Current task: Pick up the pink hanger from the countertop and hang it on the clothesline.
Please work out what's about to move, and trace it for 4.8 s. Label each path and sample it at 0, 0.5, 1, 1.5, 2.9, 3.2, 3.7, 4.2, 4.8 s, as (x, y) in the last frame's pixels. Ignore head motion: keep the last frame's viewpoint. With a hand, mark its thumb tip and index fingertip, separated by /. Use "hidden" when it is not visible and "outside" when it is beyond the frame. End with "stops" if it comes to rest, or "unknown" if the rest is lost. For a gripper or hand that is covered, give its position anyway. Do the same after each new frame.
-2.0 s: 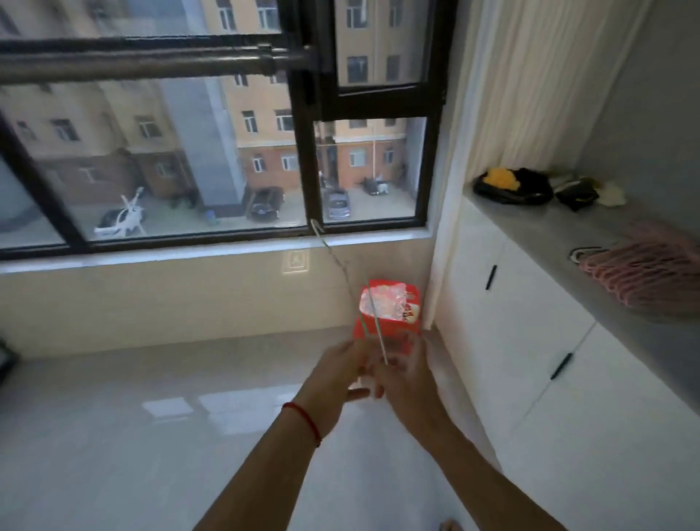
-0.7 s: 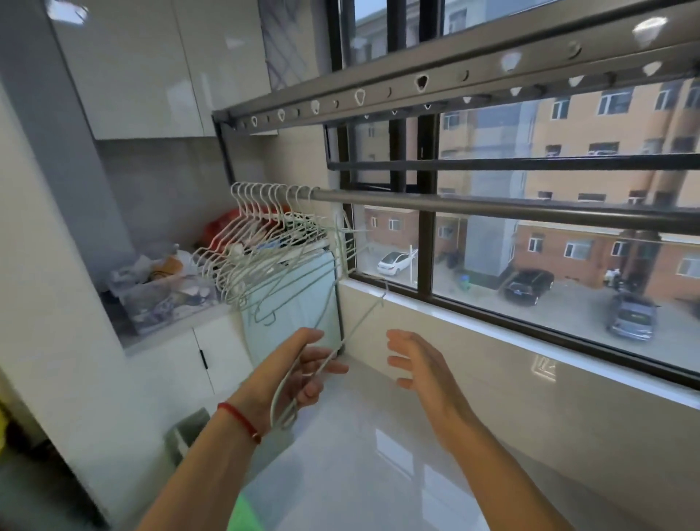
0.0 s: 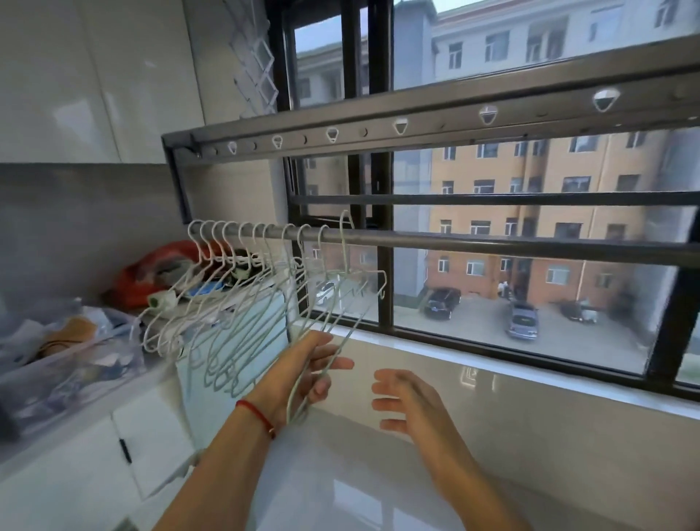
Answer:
left hand: (332, 336)/(339, 352) (325, 336)/(330, 352) (331, 352)/(307, 345) outside unknown
right hand: (392, 378)/(374, 377) (396, 394)/(383, 395) (446, 411)/(428, 410) outside unknown

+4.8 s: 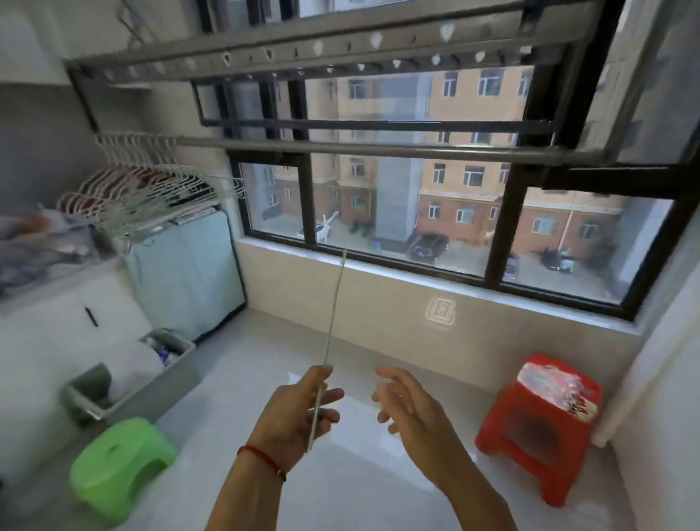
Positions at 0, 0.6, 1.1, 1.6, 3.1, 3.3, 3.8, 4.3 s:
pale green hanger: (328, 350) (185, 250) (189, 194) (196, 202) hidden hidden hidden hidden
left hand: (334, 369)/(336, 389) (151, 250)/(169, 272) (163, 191)/(182, 211) (167, 204)/(179, 221) (624, 426)/(635, 415) outside outside outside
right hand: (382, 384)/(373, 373) (204, 279)/(200, 271) (200, 236)/(195, 236) (193, 225)/(187, 221) outside outside outside outside

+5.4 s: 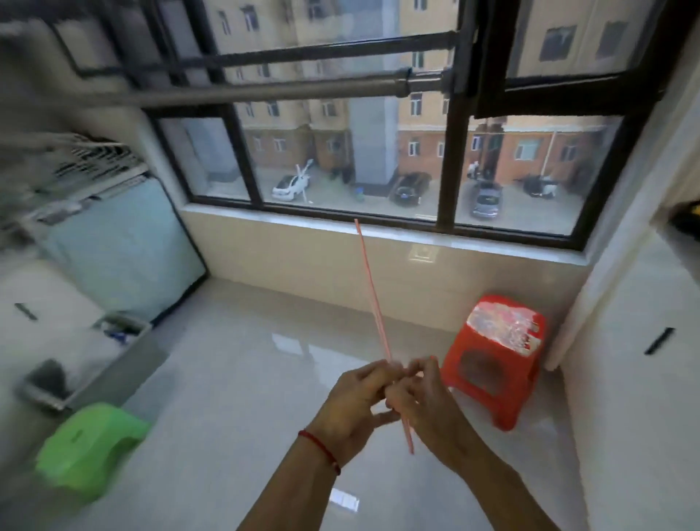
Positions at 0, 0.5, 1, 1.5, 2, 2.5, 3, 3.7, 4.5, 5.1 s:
pink hanger: (383, 334) (74, 365) outside (12, 172) (43, 183) (55, 171) stops
left hand: (403, 363)/(413, 386) (81, 378)/(120, 389) outside/(24, 283) outside/(32, 197) (11, 186)/(48, 203) outside (166, 288)/(174, 280) (570, 416)/(592, 398) outside outside
right hand: (384, 384)/(402, 376) (168, 398)/(169, 392) (60, 347)/(52, 334) (37, 207)/(31, 198) (51, 231)/(40, 222) (65, 240)/(62, 233) (195, 289)/(195, 277) (615, 469)/(642, 465) outside outside

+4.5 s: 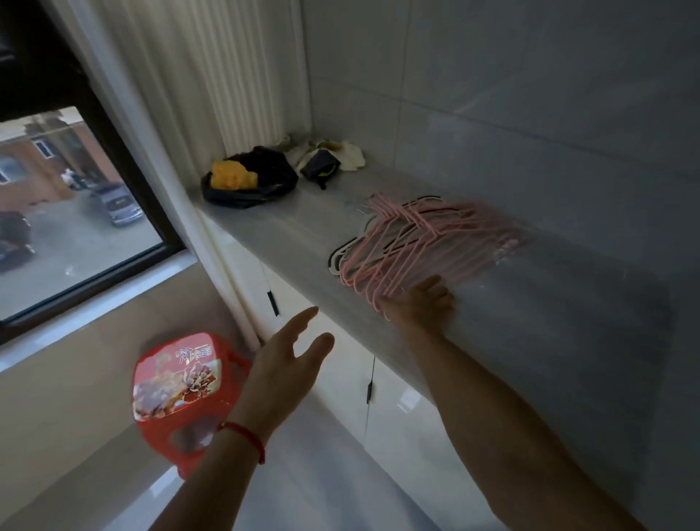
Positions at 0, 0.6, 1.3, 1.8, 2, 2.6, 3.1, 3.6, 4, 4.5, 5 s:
pink hanger: (451, 263) (457, 275) hidden hidden hidden hidden hidden hidden hidden hidden hidden
left hand: (328, 330)/(315, 303) (310, 413)/(289, 382) outside unknown
right hand: (372, 294)/(441, 280) (402, 312)/(470, 297) outside unknown

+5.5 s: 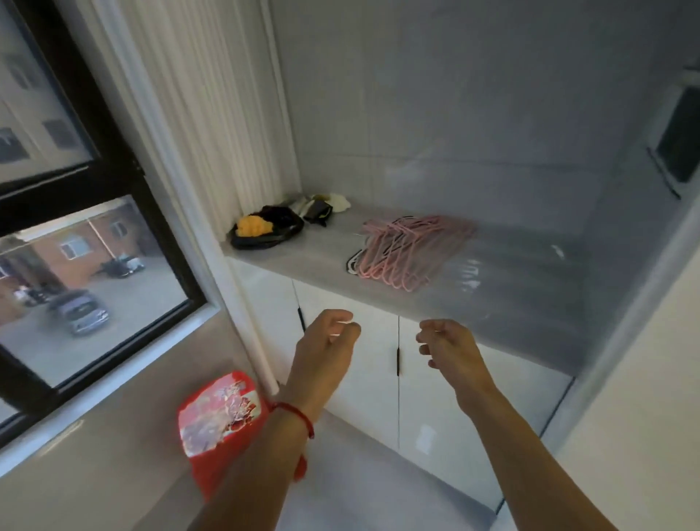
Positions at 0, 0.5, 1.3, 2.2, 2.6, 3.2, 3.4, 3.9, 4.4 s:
pink hanger: (435, 254) (438, 237) (415, 247) hidden hidden hidden hidden hidden hidden
left hand: (354, 324)/(356, 315) (372, 259)/(373, 266) (385, 315)/(392, 312) unknown
right hand: (421, 335)/(419, 328) (401, 272)/(429, 274) (411, 296)/(426, 275) outside unknown

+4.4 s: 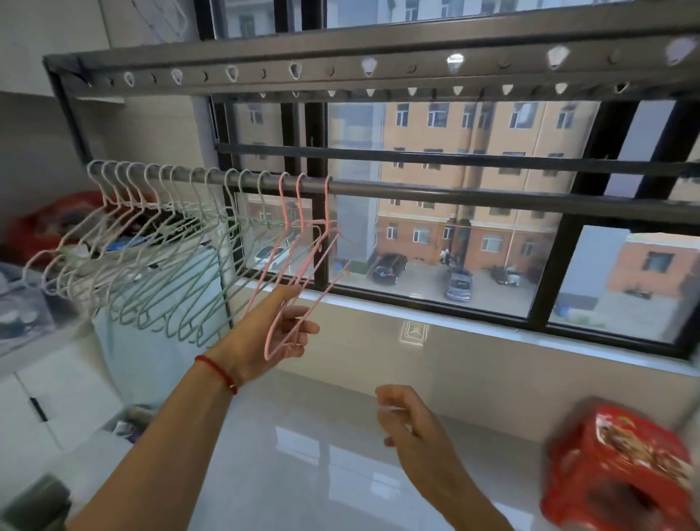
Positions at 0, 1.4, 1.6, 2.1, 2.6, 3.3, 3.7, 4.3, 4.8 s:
pink hanger: hidden outside outside outside outside outside outside (463, 418) (370, 276)
left hand: (307, 288)/(314, 315) outside outside outside outside outside outside (507, 437)/(483, 457) (385, 277)/(380, 309)
right hand: (381, 408)/(374, 393) outside outside outside outside outside outside (539, 505)/(537, 463) (422, 359)/(419, 334)

